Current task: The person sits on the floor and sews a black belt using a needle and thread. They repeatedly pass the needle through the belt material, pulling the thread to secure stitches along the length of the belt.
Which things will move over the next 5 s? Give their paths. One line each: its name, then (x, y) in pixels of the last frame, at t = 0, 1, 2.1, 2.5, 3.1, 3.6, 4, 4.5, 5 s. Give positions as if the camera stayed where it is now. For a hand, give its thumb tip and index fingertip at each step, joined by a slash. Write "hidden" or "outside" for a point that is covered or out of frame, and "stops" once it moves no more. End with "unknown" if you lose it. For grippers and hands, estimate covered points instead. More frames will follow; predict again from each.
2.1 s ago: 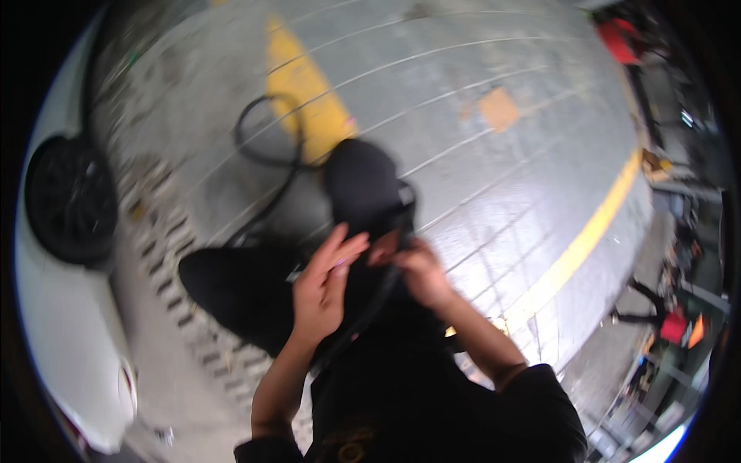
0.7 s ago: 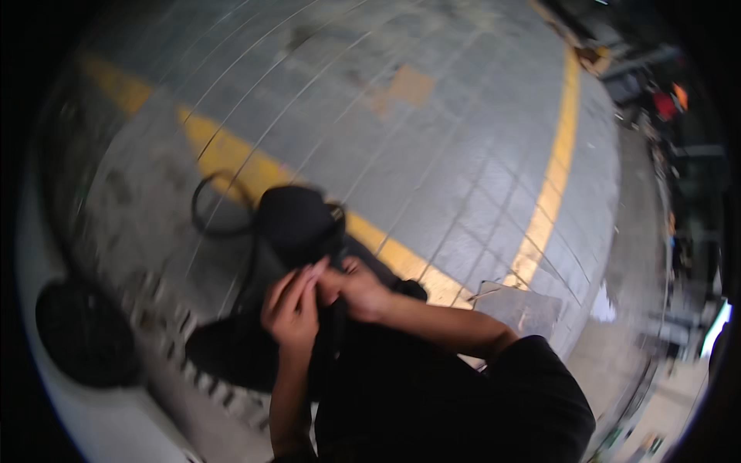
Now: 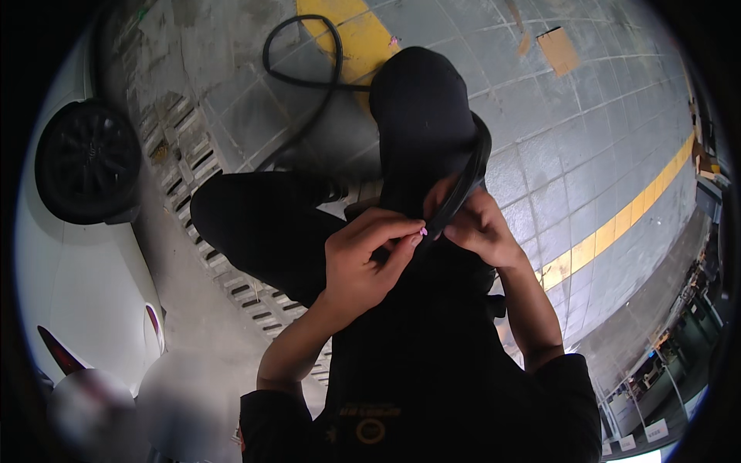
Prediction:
black rubber seal strip: (465, 183) (443, 190) (440, 200) (434, 208) (432, 207) (428, 213) (432, 213) (433, 220) (437, 233)
small pink plastic clip: (424, 231) (407, 226) hidden hidden hidden hidden hidden hidden hidden
left hand: (413, 233)/(419, 220) (397, 231)/(402, 218) (389, 241)/(395, 235) (374, 256)/(384, 247) (372, 257)/(381, 247) (360, 270)/(375, 261) (355, 271)/(367, 269) (359, 275)/(376, 276) (372, 283)/(384, 281)
right hand: (445, 233)/(441, 205) (419, 230)/(415, 199) (421, 231)/(414, 221) (411, 238)/(406, 236) (405, 247)/(396, 231) (394, 256)/(388, 244) (395, 257)/(386, 251) (408, 259)/(388, 250) (408, 283)/(400, 265)

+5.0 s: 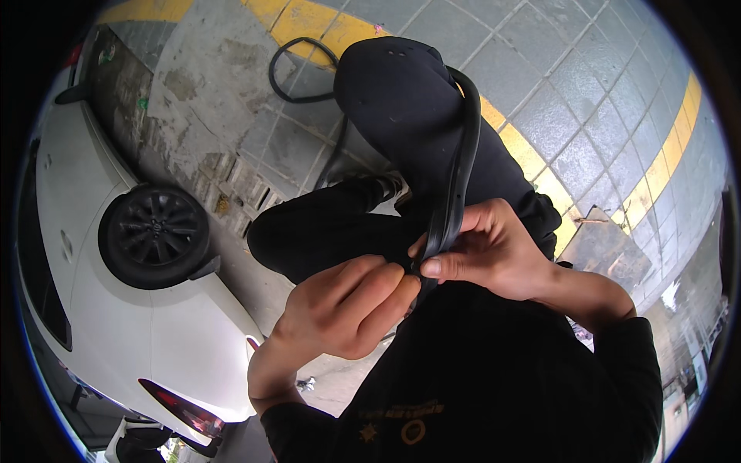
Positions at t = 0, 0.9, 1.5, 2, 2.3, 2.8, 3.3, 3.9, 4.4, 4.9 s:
black rubber seal strip: (449, 211) (437, 192) (432, 99) (506, 92) (516, 98) (426, 25) (425, 63) (448, 127) (456, 137) (460, 147)
small pink plastic clip: hidden (418, 261) hidden hidden hidden hidden hidden hidden (443, 222) (446, 209)
small pink plastic clip: (379, 28) (379, 28) (379, 28) (379, 28) (380, 28) (335, 35) (323, 88) (388, 200) (397, 200) hidden
left hand: (398, 279)/(405, 275) (416, 266)/(398, 238) (275, 85)/(290, 98) (391, 41)/(384, 36) (386, 38)/(383, 34) (345, 40)/(341, 37) (368, 106)/(361, 85) (406, 198)/(393, 183) (415, 201)/(404, 185) (445, 265)/(450, 249)
right hand: (428, 272)/(417, 256) (420, 249)/(410, 231) (405, 181)/(394, 170) (430, 262)/(407, 250) (440, 269)/(418, 260) (401, 129)/(395, 125) (426, 105)/(397, 125) (422, 185)/(414, 187) (425, 189)/(424, 189) (446, 187)/(442, 189)

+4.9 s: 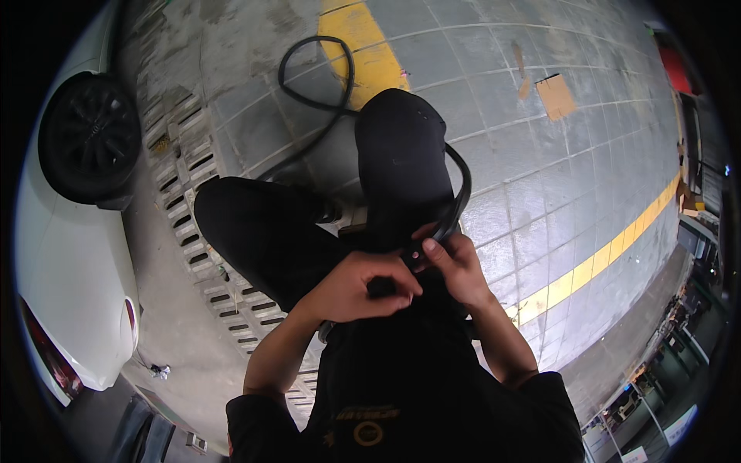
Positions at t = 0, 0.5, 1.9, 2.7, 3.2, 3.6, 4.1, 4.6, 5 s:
black rubber seal strip: (454, 214) (474, 205) (496, 218) (478, 207) (471, 207) (454, 214) (438, 217) (440, 217) (430, 226)
small pink plastic clip: (415, 255) (434, 294) hidden hidden hidden hidden hidden hidden hidden
small pink plastic clip: hidden hidden (446, 258) (434, 256) (425, 251) (413, 257) (399, 262) hidden hidden
left hand: (406, 299)/(418, 288) (426, 346)/(437, 340) (427, 260)/(426, 254) (414, 252)/(417, 241) (397, 251)/(400, 241) (380, 265)/(386, 263) (371, 262)/(373, 256) (372, 262)/(374, 256) (361, 281)/(356, 280)
right hand: (425, 238)/(416, 237) (469, 200)/(458, 202) (462, 248)/(464, 215) (445, 234)/(441, 208) (442, 232)/(436, 207) (428, 237)/(420, 231) (409, 256)/(401, 232) (405, 257)/(403, 244) (397, 263)/(398, 261)

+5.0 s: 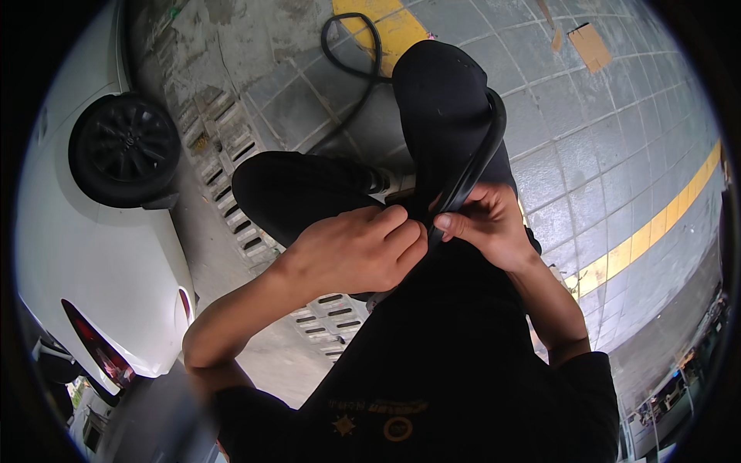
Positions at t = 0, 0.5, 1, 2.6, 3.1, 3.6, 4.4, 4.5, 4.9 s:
black rubber seal strip: (469, 176) (466, 174) (473, 181) (474, 178) (472, 186) (473, 193) (475, 191) (478, 183) (505, 127)
small pink plastic clip: hidden hidden (433, 232) hidden hidden hidden (432, 256) (429, 250) (450, 239)
left hand: (399, 241)/(393, 240) (389, 239)/(391, 237) (419, 242)/(422, 233) (425, 243)/(427, 237) (417, 258)/(396, 260) (413, 273)/(387, 279) (428, 261)/(410, 245) (428, 254)/(406, 229) (444, 251)/(425, 235)
right hand: (436, 219)/(438, 217) (428, 212)/(430, 214) (448, 219)/(437, 206) (444, 226)/(433, 205) (436, 233)/(427, 223) (441, 238)/(428, 234) (448, 235)/(433, 220) (449, 227)/(433, 211) (507, 127)/(480, 120)

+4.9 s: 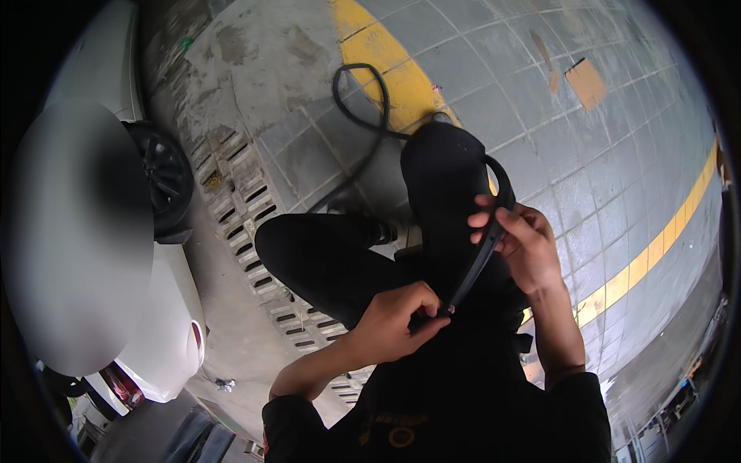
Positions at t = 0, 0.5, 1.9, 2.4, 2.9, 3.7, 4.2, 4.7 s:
black rubber seal strip: (500, 214) (517, 114) (530, 118) (531, 108) (526, 140) (509, 209) (498, 226) (494, 227)
small pink plastic clip: (450, 309) hidden (482, 208) (481, 225) (480, 240) (452, 305) (438, 317) (434, 317)
small pink plastic clip: (437, 89) (437, 89) hidden (414, 105) (417, 77) (494, 230) (489, 254) (485, 255)
left hand: (445, 318)/(431, 308) (414, 104)/(412, 105) (417, 93)/(414, 94) (411, 105)/(409, 104) (413, 84)/(415, 82) (478, 235)/(483, 229) (470, 256)/(478, 251) (460, 255)/(470, 253)
right hand: (502, 214)/(480, 204) (526, 142)/(503, 136) (529, 141)/(517, 136) (536, 135)/(525, 127) (512, 180)/(508, 178) (495, 257)/(488, 236) (483, 271)/(477, 254) (480, 267)/(479, 257)

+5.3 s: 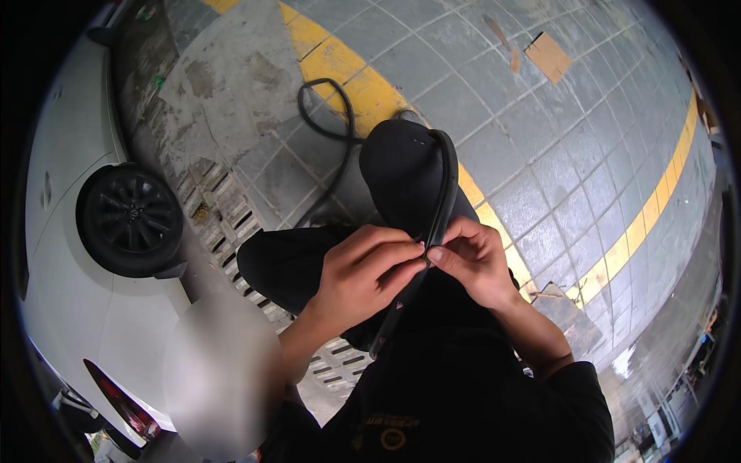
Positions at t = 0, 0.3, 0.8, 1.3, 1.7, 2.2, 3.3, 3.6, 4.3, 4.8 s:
black rubber seal strip: (442, 214) (439, 214) (430, 209) (430, 207) (431, 204) (432, 209) (429, 236) (427, 241) (420, 242) (412, 255)
small pink plastic clip: (398, 306) (394, 306) (384, 298) (389, 293) (384, 293) (383, 294) hidden hidden hidden hidden
small pink plastic clip: (423, 244) (418, 251) (418, 247) (418, 244) (417, 242) (409, 243) (403, 268) (403, 272) stops
left hand: (416, 259)/(417, 245) (410, 259)/(412, 251) (403, 238)/(403, 234) (402, 241)/(399, 236) (403, 246)/(405, 245) (399, 250)/(393, 242) (406, 266)/(405, 283) (403, 272)/(400, 291) (398, 270)/(396, 285) (400, 279)/(401, 287)
right hand: (431, 253)/(436, 250) (427, 254)/(427, 248) (422, 234)/(417, 230) (421, 225)/(417, 237) (420, 224)/(418, 237) (422, 229)/(419, 237) (420, 261)/(412, 253) (421, 262)/(411, 257) (412, 267)/(405, 265) (413, 262)/(404, 258)

